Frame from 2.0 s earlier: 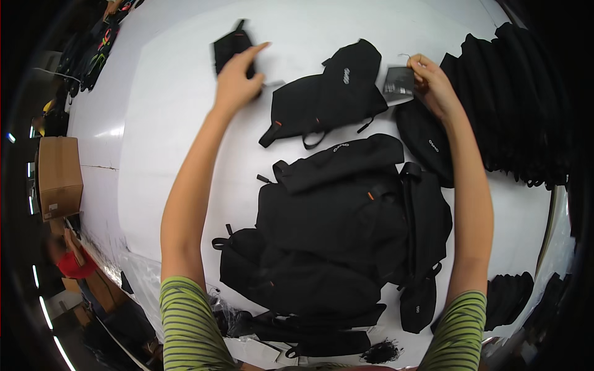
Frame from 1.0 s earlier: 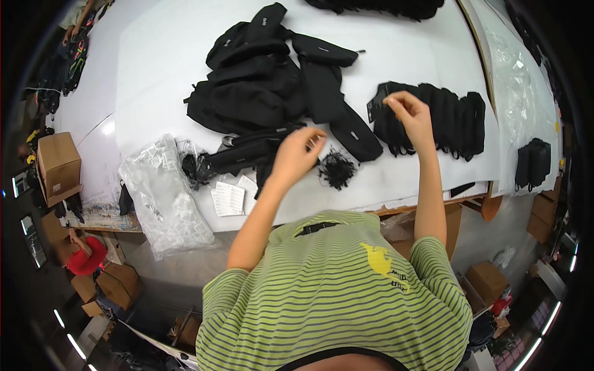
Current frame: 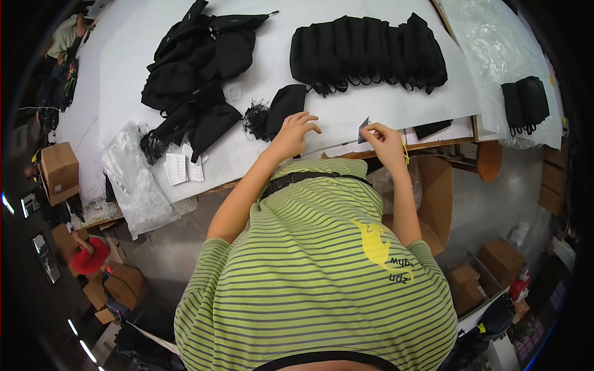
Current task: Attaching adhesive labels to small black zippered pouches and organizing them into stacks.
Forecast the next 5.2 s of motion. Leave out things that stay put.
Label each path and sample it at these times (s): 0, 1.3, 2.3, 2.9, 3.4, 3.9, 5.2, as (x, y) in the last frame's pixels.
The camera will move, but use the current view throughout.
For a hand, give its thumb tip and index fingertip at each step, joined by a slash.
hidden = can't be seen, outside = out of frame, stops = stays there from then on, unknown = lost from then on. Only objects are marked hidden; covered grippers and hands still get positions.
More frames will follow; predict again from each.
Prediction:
black hang tag with string: (364, 130) (317, 124) stops
black zippered pouch: (285, 109) (288, 118) (288, 118) (288, 118) (288, 118) (288, 118) (288, 97)
row of black pouches: (368, 54) (368, 50) hidden outside outside hidden hidden
left hand: (301, 134)/(316, 129) (351, 60)/(320, 52) unknown
right hand: (362, 132)/(364, 133) (402, 54)/(412, 56) unknown

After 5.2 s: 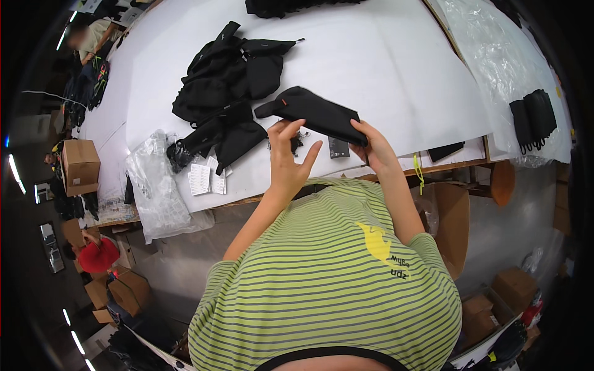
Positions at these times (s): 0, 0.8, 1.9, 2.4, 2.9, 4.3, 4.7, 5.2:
black hang tag with string: (339, 147) (334, 147) (363, 159) (351, 166) (349, 155) (338, 146) (357, 127) (353, 135)
black zippered pouch: (314, 113) (354, 82) (354, 82) (354, 82) (354, 82) (354, 82) (354, 82) (354, 103)
left hand: (318, 144)/(305, 119) (333, 133)/(331, 128) (300, 135)/(308, 135) (275, 133)/(284, 132) (267, 135)/(276, 134) (328, 127)/(328, 128) (321, 79)/(320, 68) (336, 130)/(328, 128)
right hand: (352, 120)/(349, 122) (360, 136)/(359, 132) (355, 130)/(350, 145) (342, 145)/(345, 138) (336, 148)/(345, 146) (339, 134)/(331, 136) (346, 124)/(345, 127) (345, 135)/(346, 138)

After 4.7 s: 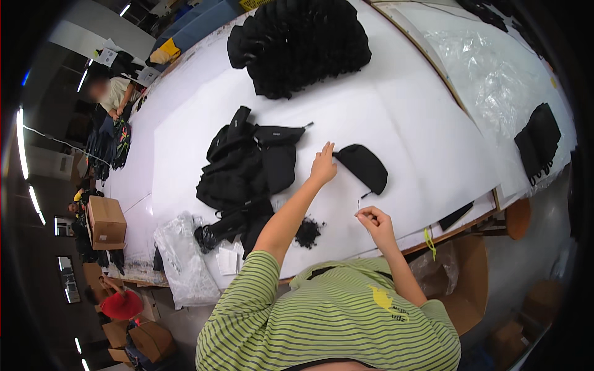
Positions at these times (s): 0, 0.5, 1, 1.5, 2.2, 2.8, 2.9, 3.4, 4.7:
black hang tag with string: (369, 217) (367, 221) (354, 247) (345, 252) (355, 256) (354, 259) stops
black zippered pouch: (363, 167) (366, 192) (348, 220) (342, 229) (340, 238) (340, 251) (339, 252) (340, 250) (322, 276)
left hand: (335, 162)/(333, 151) (351, 217)/(345, 215) (346, 238)/(347, 235) (331, 234)/(331, 233) (342, 248)/(343, 247) (343, 251)/(343, 250) (343, 251)/(342, 251) (345, 256)/(343, 253) (316, 271)/(314, 263)
right hand: (359, 216)/(358, 218) (359, 223)/(361, 224) (351, 241)/(354, 240) (355, 238)/(352, 236) (354, 244)/(355, 240) (353, 248)/(353, 242) (354, 249)/(354, 242) (351, 255)/(354, 248) (389, 249)/(382, 228)

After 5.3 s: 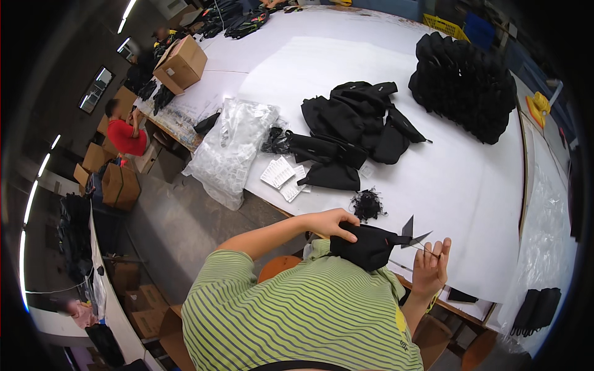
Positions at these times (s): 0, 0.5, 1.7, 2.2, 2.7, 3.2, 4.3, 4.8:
black hang tag with string: (413, 234) hidden (446, 224) (438, 220) hidden hidden hidden hidden
black zippered pouch: (364, 245) (368, 250) (357, 242) (370, 249) (383, 252) (384, 243) (377, 187) (380, 193)
left hand: (355, 242)/(354, 238) (353, 251)/(351, 245) (342, 245)/(346, 239) (356, 253)/(360, 246) (377, 252)/(382, 244) (366, 174)/(371, 170) (374, 194)/(378, 185) (383, 198)/(383, 190)
right hand: (441, 256)/(447, 239) (390, 250)/(385, 224) (451, 227)/(446, 226) (444, 218)/(436, 224) (389, 243)/(393, 240) (393, 258)/(403, 264) (389, 223)/(398, 216) (413, 227)/(403, 231)

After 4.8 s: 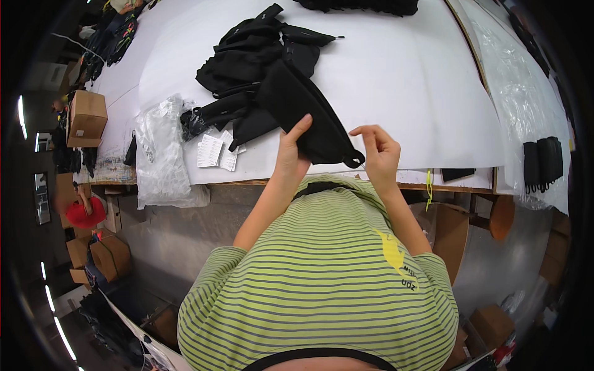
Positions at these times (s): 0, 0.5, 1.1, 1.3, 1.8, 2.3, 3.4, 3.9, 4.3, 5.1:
black zippered pouch: (304, 113) (333, 134) (306, 110) (307, 113) (321, 126) (314, 117) (342, 169) (362, 96) stops
left hand: (309, 117)/(307, 109) (339, 142)/(335, 129) (304, 109)/(312, 111) (305, 112)/(311, 114) (323, 122)/(325, 119) (309, 109)/(320, 112) (298, 171)/(304, 157) (188, 158)/(185, 155) (164, 148)/(163, 141) (172, 128)/(167, 128)
right hand: (359, 130)/(351, 138) (371, 100)/(375, 87) (345, 157)/(344, 153) (346, 155)/(344, 151) (354, 131)/(354, 129) (343, 161)/(345, 160) (371, 159)/(369, 144) (360, 135)/(356, 119) (356, 159)/(354, 145) (341, 147)/(339, 138)

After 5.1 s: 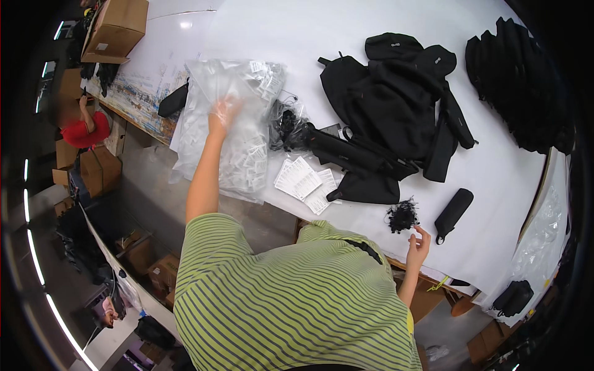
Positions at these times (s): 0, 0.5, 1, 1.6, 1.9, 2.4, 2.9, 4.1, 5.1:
handful of white desiccant packets: hidden (200, 121) (396, 179) (428, 190) stops
thin black string fastener: hidden hidden hidden (382, 198) (382, 200) (404, 224) (403, 221) (382, 252) (367, 250)
left hand: (242, 102)/(232, 95) (177, 121)/(180, 127) (396, 162)/(389, 164) (380, 206)/(379, 200) (379, 202)/(377, 199) (400, 225)/(398, 222) (400, 221)/(400, 216) (282, 170)/(272, 162) (353, 252)/(349, 247)
right hand: (413, 235)/(415, 227) (409, 235)/(412, 227) (408, 236)/(409, 230) (413, 258)/(414, 253) (417, 256)/(418, 251) (406, 230)/(406, 221) (404, 227)/(406, 224) (401, 246)/(400, 245) (365, 255)/(369, 256)

